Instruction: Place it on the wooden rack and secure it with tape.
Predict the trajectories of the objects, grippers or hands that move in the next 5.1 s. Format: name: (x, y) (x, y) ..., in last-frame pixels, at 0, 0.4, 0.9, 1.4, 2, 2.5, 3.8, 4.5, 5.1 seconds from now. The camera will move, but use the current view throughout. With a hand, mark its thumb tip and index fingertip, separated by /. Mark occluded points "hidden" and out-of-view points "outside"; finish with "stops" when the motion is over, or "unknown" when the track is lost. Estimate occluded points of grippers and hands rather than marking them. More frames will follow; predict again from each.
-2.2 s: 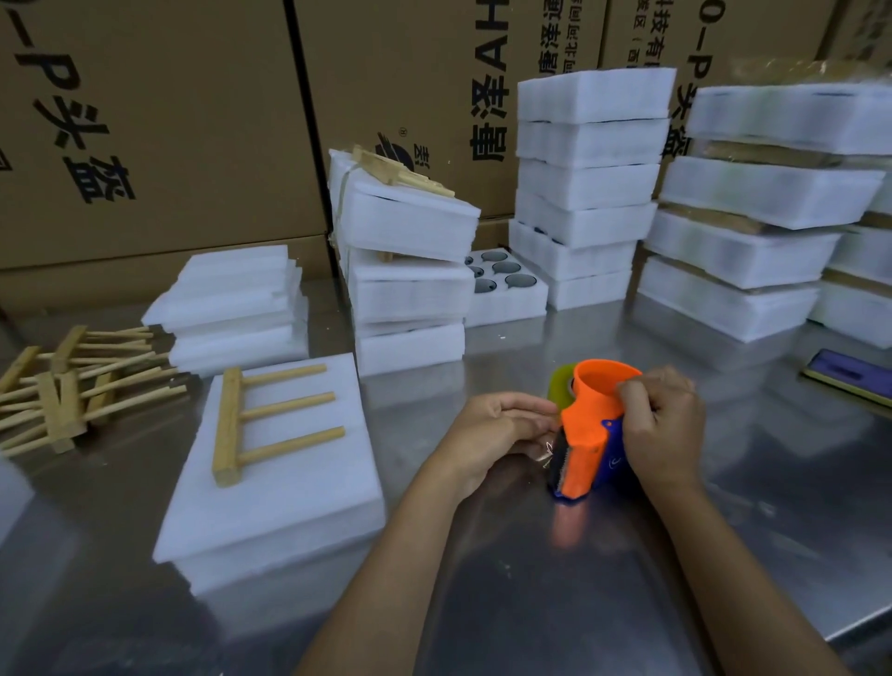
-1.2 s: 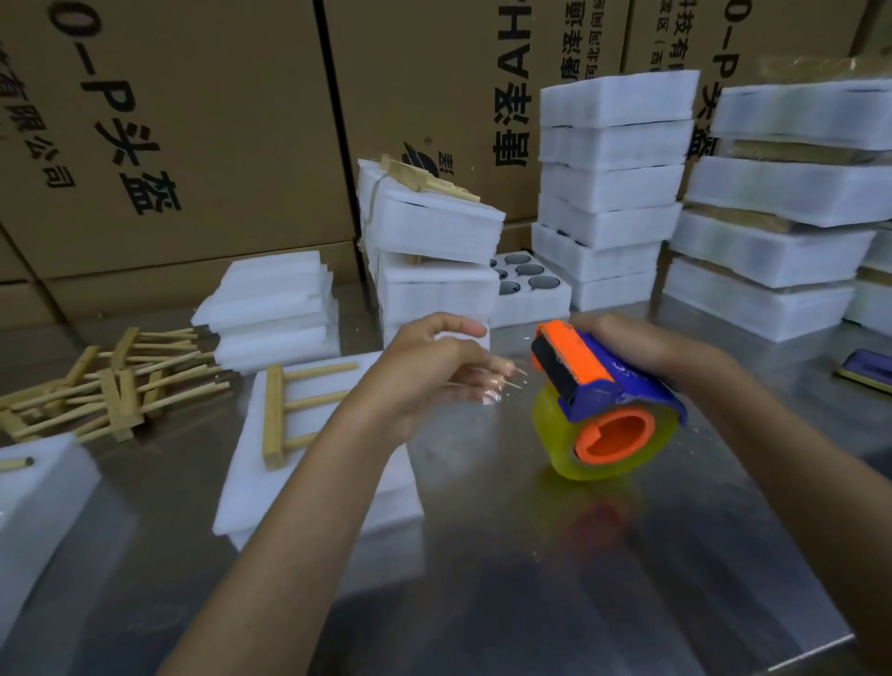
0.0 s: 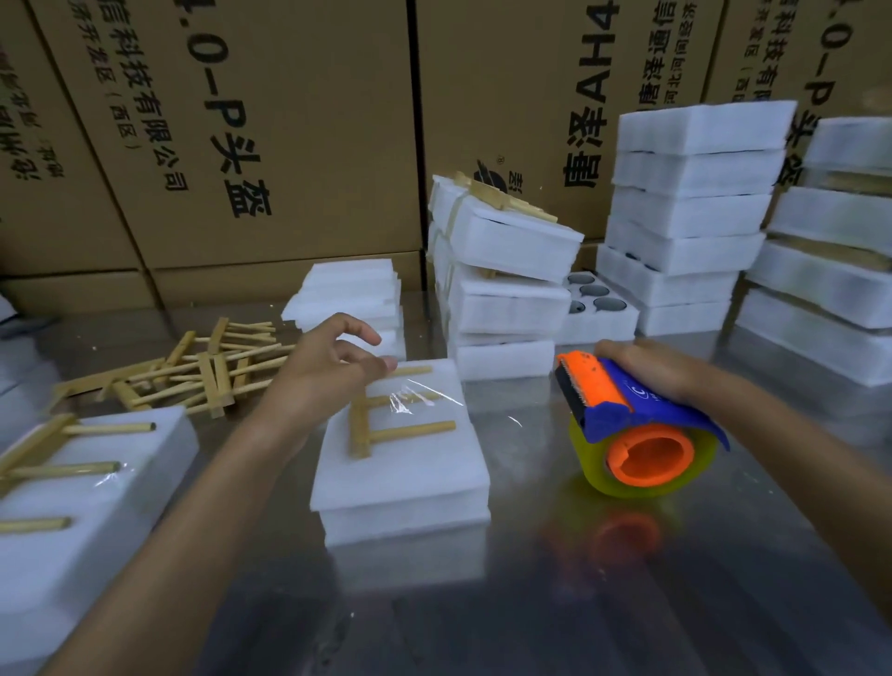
orange and blue tape dispenser: (637, 422) (632, 424) (628, 425) (624, 426) (618, 429) (620, 429) (565, 381) (612, 363) (598, 392)
left hand: (396, 359)/(381, 342) (381, 358)/(390, 319) (372, 365)/(363, 351) (359, 365)/(371, 348) (354, 340)/(363, 357) (386, 329)/(368, 349) (263, 315)/(239, 328) (217, 340)/(192, 353) (286, 417)/(270, 430)
right hand: (591, 342)/(596, 378) (585, 345)/(592, 381) (580, 345)/(586, 377) (573, 347)/(583, 377) (571, 351)/(579, 376) (569, 349)/(578, 375) (520, 301)/(533, 330) (556, 286)/(574, 306) (541, 331)/(560, 346)

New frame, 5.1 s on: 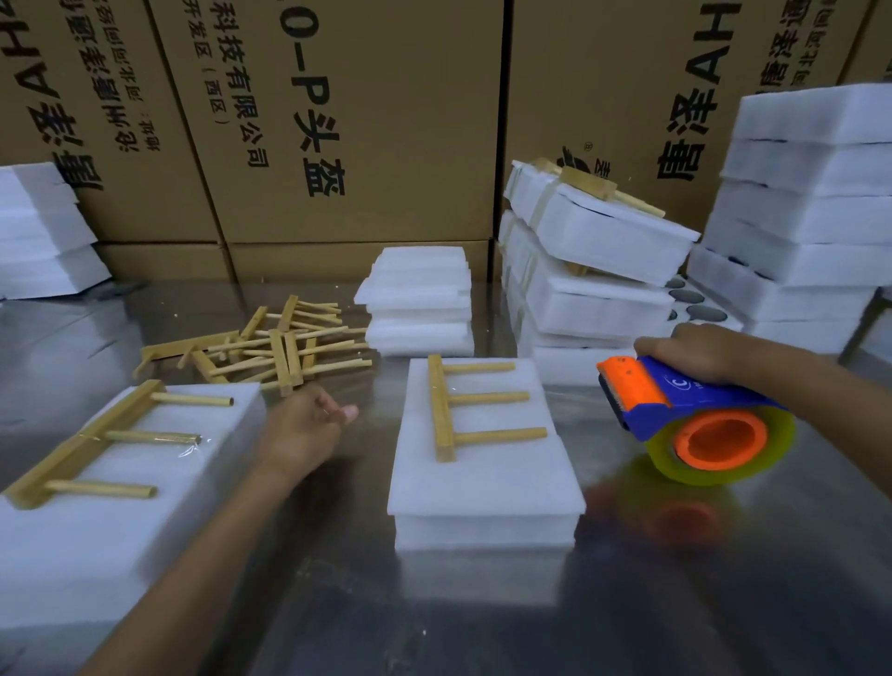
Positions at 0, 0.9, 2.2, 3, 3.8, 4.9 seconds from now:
orange and blue tape dispenser: (700, 415) (683, 415) (748, 428) (787, 428) (743, 425) (755, 432)
left hand: (356, 405)/(339, 416) (371, 405)/(365, 378) (561, 392)/(534, 351) (558, 383)/(540, 359) (624, 421)/(603, 434) (637, 357)/(629, 391)
right hand: (634, 339)/(656, 358) (617, 342)/(651, 365) (652, 347)/(684, 366) (699, 346)/(736, 365) (661, 369)/(687, 376) (661, 370)/(678, 375)

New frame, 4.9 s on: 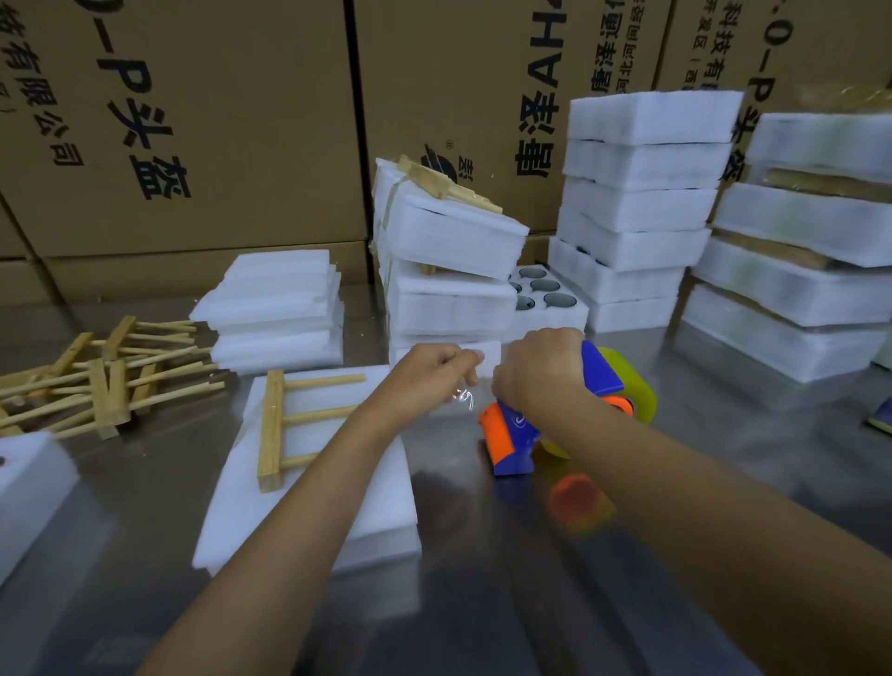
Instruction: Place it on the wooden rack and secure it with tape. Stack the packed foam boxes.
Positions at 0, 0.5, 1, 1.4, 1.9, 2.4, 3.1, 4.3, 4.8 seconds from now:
orange and blue tape dispenser: (574, 411) (587, 439) (596, 442) stops
white foam box with lid: (309, 471) (309, 471) (309, 471) (309, 471) (309, 471) (323, 478) (323, 481) (276, 456) outside
three-peg wooden rack: (297, 421) (297, 421) (297, 421) (297, 421) (297, 421) (294, 423) (292, 425) (246, 399) outside
left hand: (479, 352)/(474, 385) (471, 350)/(473, 374) (463, 357)/(476, 376) (457, 354)/(475, 373) (364, 313)/(365, 260) (287, 396)/(261, 389) (262, 386)/(285, 412) (227, 374)/(254, 383) unknown
right hand: (510, 359)/(528, 362) (607, 399)/(620, 451) (522, 336)/(528, 352) (480, 362)/(495, 374) (465, 409)/(468, 403) (434, 421)/(434, 417) (381, 411)/(355, 425) (322, 412)/(302, 419) outside

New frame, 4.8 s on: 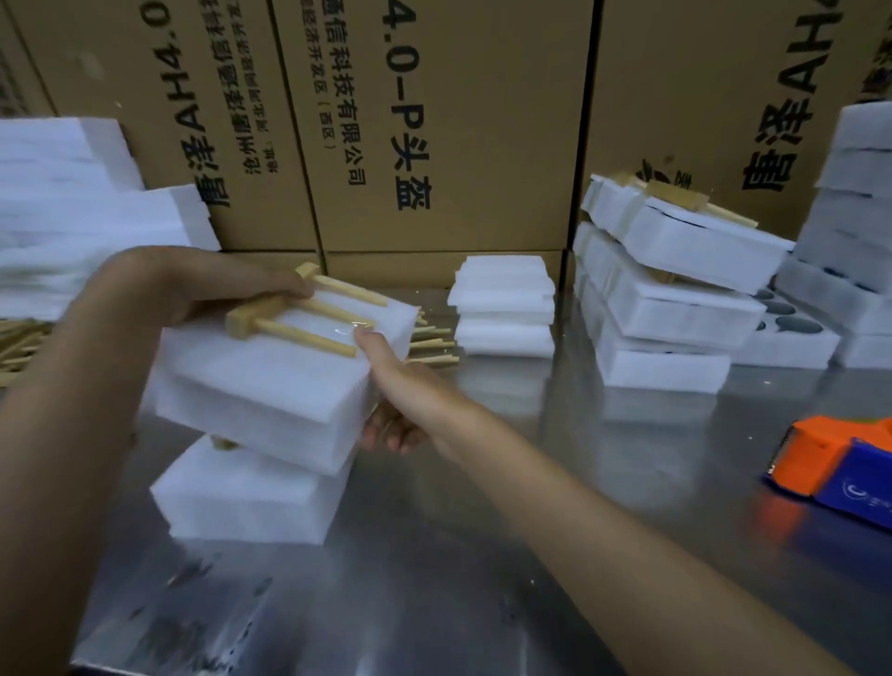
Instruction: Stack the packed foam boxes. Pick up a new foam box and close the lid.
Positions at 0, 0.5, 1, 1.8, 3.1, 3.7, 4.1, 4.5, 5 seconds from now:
white foam box with lid: (279, 374) (254, 404) (337, 376) stops
three-peg wooden rack: (300, 307) (234, 349) (318, 337) stops
white foam tray holding six glass cups: (787, 332) (787, 332) (787, 332) (778, 319) (639, 400) (619, 490) stops
white foam lid sheet: hidden hidden hidden hidden hidden (523, 278) (572, 288) (640, 407) (605, 412)
right hand: (359, 326)/(361, 414) (360, 366)/(370, 388) (713, 342)/(701, 358) (751, 356)/(739, 324) (638, 445)/(628, 398) (656, 398)/(648, 401) (659, 413)/(646, 416) (647, 404)/(648, 375) (628, 418)/(624, 390)

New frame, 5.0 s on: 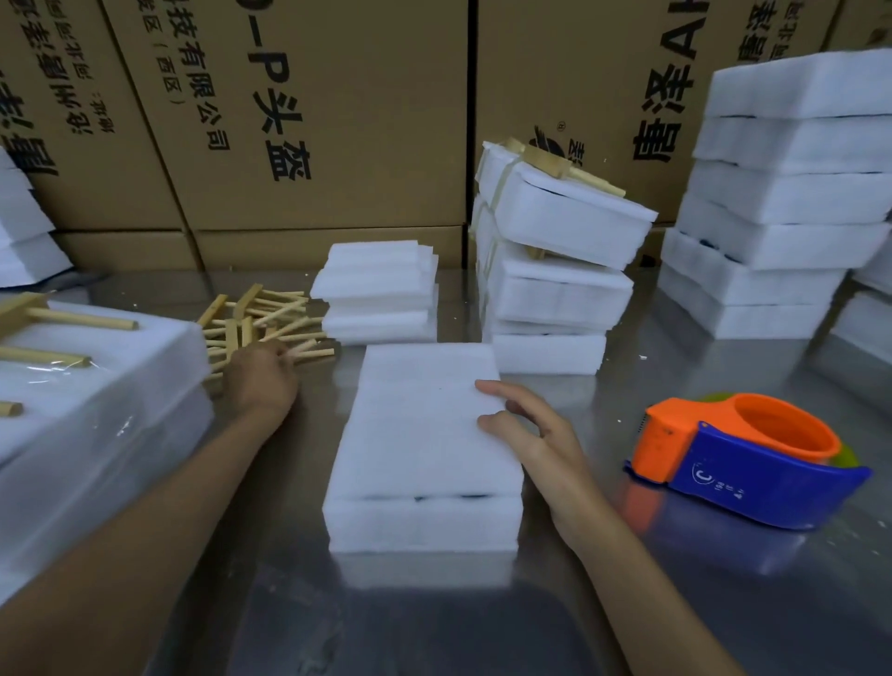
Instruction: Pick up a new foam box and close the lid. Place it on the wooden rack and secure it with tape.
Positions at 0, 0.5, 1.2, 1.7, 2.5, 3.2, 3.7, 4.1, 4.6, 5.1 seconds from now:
orange and blue tape dispenser: (746, 457) (746, 457) (723, 461) (725, 456) (720, 472) (595, 383) (714, 428) (695, 384) (630, 404) (605, 410)
three-peg wooden rack: (262, 342) (393, 328) (409, 390) stops
left hand: (281, 354)/(281, 353) (379, 382)/(400, 361) (445, 421)/(424, 398) (628, 451)/(648, 422) (621, 412)/(633, 418) (448, 268)/(449, 283) (266, 331)/(269, 350) (266, 302)/(252, 317) (307, 400)/(302, 400) (347, 423)/(338, 416)
right hand: (482, 417)/(477, 386) (479, 416)/(476, 384) (740, 437)/(747, 398) (744, 486)/(733, 410) (767, 511)/(748, 493) (596, 275)/(603, 347) (642, 322)/(656, 371) (619, 290)/(656, 341) (560, 324)/(583, 337) (537, 344)/(595, 364)

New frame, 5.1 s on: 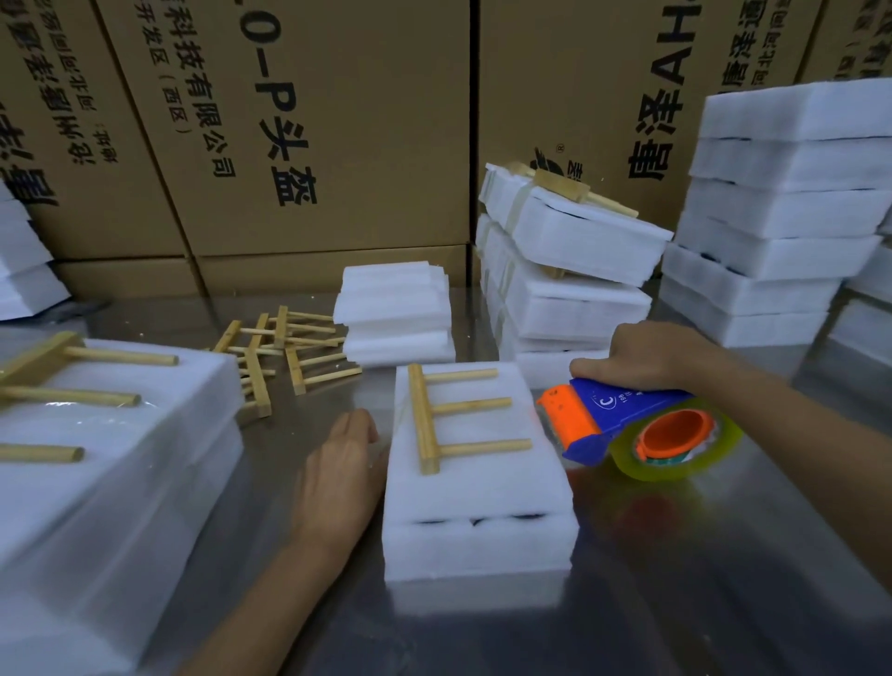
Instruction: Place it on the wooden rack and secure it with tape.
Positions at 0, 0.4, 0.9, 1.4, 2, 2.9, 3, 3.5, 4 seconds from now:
orange and blue tape dispenser: (638, 424) (658, 417) (660, 417) (660, 418) (664, 418) (743, 422) (753, 431) (709, 438) (680, 446)
left hand: (383, 448)/(375, 442) (358, 434)/(356, 380) (431, 423)/(437, 372) (466, 362)/(463, 329) (530, 403)/(513, 368) (535, 385)/(515, 352) (536, 385)/(518, 352) (607, 408)/(586, 431) (589, 430)/(583, 446)
right hand: (564, 361)/(621, 379) (589, 344)/(625, 370) (594, 343)/(626, 368) (595, 342)/(627, 368) (599, 342)/(641, 377) (660, 341)/(698, 378) (671, 352)/(718, 382) (632, 372)/(685, 377) (601, 391)/(654, 388)

